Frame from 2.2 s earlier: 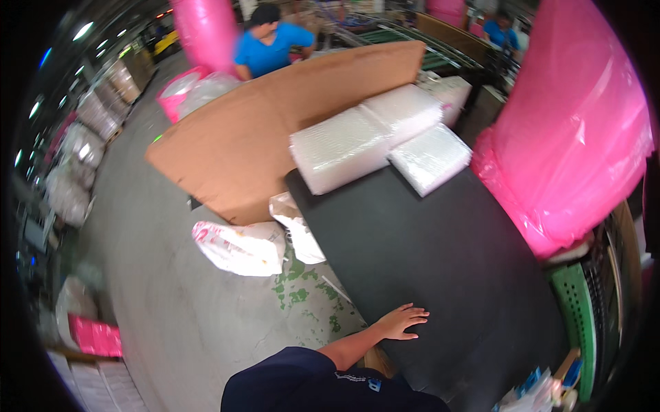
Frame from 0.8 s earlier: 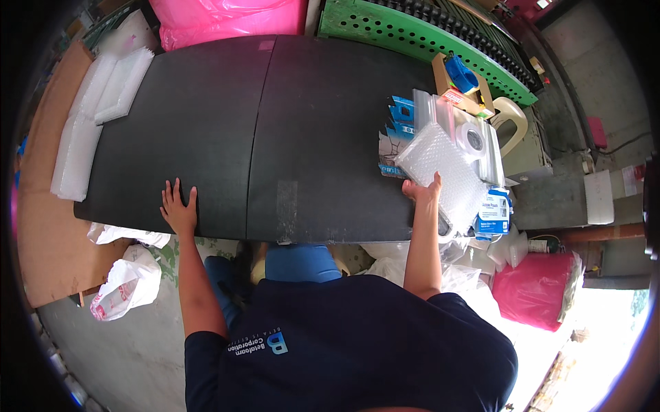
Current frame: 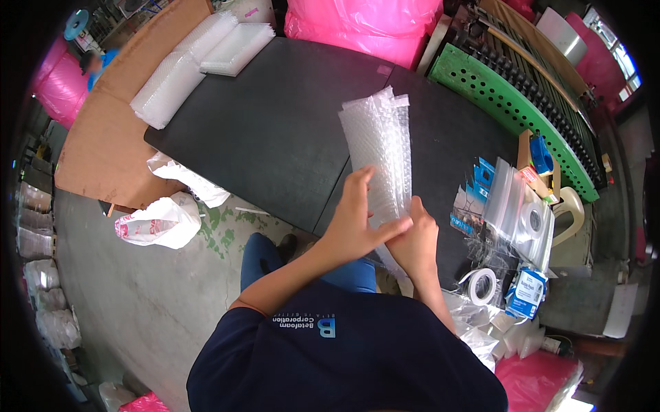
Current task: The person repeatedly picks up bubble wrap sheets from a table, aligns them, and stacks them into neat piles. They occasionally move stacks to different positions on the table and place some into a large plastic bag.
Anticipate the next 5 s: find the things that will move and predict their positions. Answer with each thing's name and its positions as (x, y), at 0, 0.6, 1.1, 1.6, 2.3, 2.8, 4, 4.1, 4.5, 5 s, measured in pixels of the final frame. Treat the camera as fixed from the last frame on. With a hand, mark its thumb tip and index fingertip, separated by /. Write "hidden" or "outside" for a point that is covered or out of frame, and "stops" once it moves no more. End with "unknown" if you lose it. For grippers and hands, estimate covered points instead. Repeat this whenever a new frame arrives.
stack of bubble wrap sheets: (379, 165) (361, 183) (349, 173) (349, 174) (390, 168) (386, 169) (191, 116) (193, 104) (183, 93) (288, 183)
left hand: (403, 220)/(378, 173) (367, 181)/(357, 171) (364, 178)/(351, 165) (360, 178)/(349, 164) (362, 187)/(346, 174) (358, 216)/(353, 180) (199, 146)/(189, 160) (201, 135)/(186, 151) (189, 126)/(172, 142) (271, 174)/(255, 158)
right hand: (389, 223)/(406, 210) (353, 213)/(392, 175) (342, 215)/(381, 177) (348, 217)/(382, 179) (412, 214)/(417, 183) (402, 224)/(416, 198) (359, 226)/(364, 206) (363, 227)/(368, 207) (366, 233)/(368, 211) (353, 231)/(358, 210)

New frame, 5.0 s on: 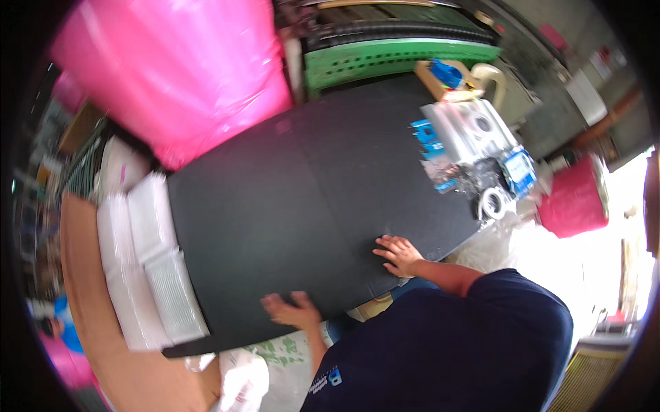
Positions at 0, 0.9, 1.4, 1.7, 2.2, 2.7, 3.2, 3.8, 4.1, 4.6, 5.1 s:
large clear plastic bag: (505, 252) (505, 252) (550, 269) (540, 285) (544, 283) (541, 275) (538, 271) (540, 267) (552, 265) (545, 273) (523, 281)
left hand: (296, 293)/(273, 296) (286, 277)/(265, 267) (315, 262)/(289, 268) unknown
right hand: (386, 265)/(375, 250) (547, 268)/(554, 279) (519, 262)/(519, 258) (589, 301)/(591, 299) (521, 291)/(522, 288) (488, 263)/(487, 246) (532, 261)/(539, 251) (507, 267)/(509, 256) (555, 264)/(552, 256) (555, 248)/(549, 241) (499, 276)/(495, 265)

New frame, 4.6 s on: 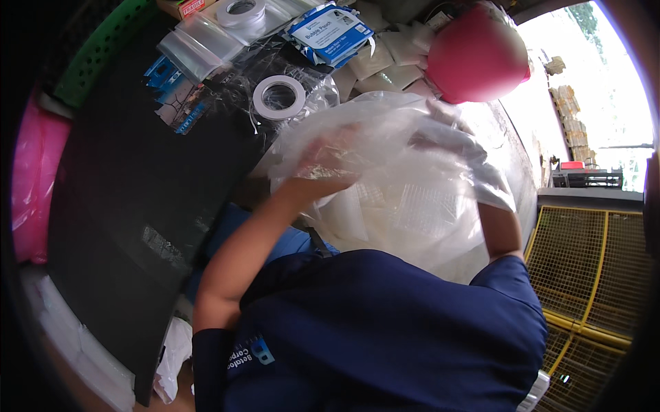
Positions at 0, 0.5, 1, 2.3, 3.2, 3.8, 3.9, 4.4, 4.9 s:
large clear plastic bag: (397, 185) (385, 191) (373, 182) (370, 182) (373, 179) (407, 184) stops
stack of bubble wrap sheets: hidden (291, 225) (120, 113) (120, 188) stops
stack of bubble wrap sheets: hidden hidden hidden (376, 209) (155, 106) (170, 108) stops
left hand: (348, 174)/(357, 141) (227, 241)/(248, 197) (164, 174)/(178, 150) (303, 154)/(328, 144) (227, 212)/(226, 201) (320, 213)/(328, 198) (314, 219)/(320, 204) (285, 203)/(283, 192) (287, 205)/(286, 193)
right hand: (434, 120)/(423, 111) (360, 185)/(353, 169) (313, 182)/(321, 159) (404, 238)/(395, 183) (197, 164)/(167, 161) (454, 145)/(471, 131) (429, 144)/(443, 135) (379, 251)/(383, 225) (361, 237)/(364, 220)

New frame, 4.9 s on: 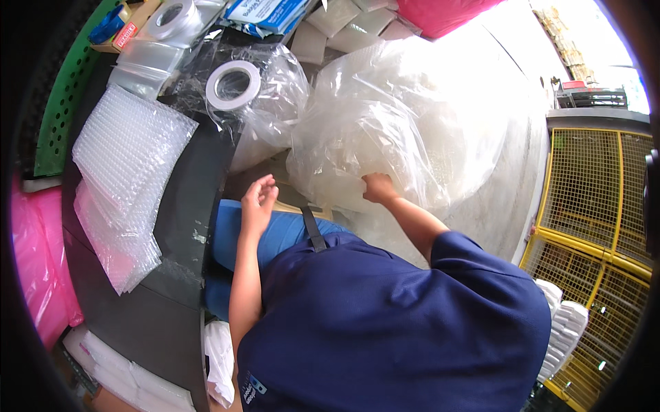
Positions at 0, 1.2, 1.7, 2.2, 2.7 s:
large clear plastic bag: (397, 129) (360, 135) stops
stack of bubble wrap sheets: hidden (332, 136) (121, 226) (110, 243) (110, 243)
left hand: (276, 189)/(272, 178) (252, 154)/(221, 128) (88, 280)/(95, 256) (154, 286)/(145, 287) (177, 284)/(174, 284)
right hand: (367, 197)/(367, 178) (376, 74)/(364, 62) (224, 63)/(235, 38) (213, 173)/(209, 150) (207, 166)/(217, 143)

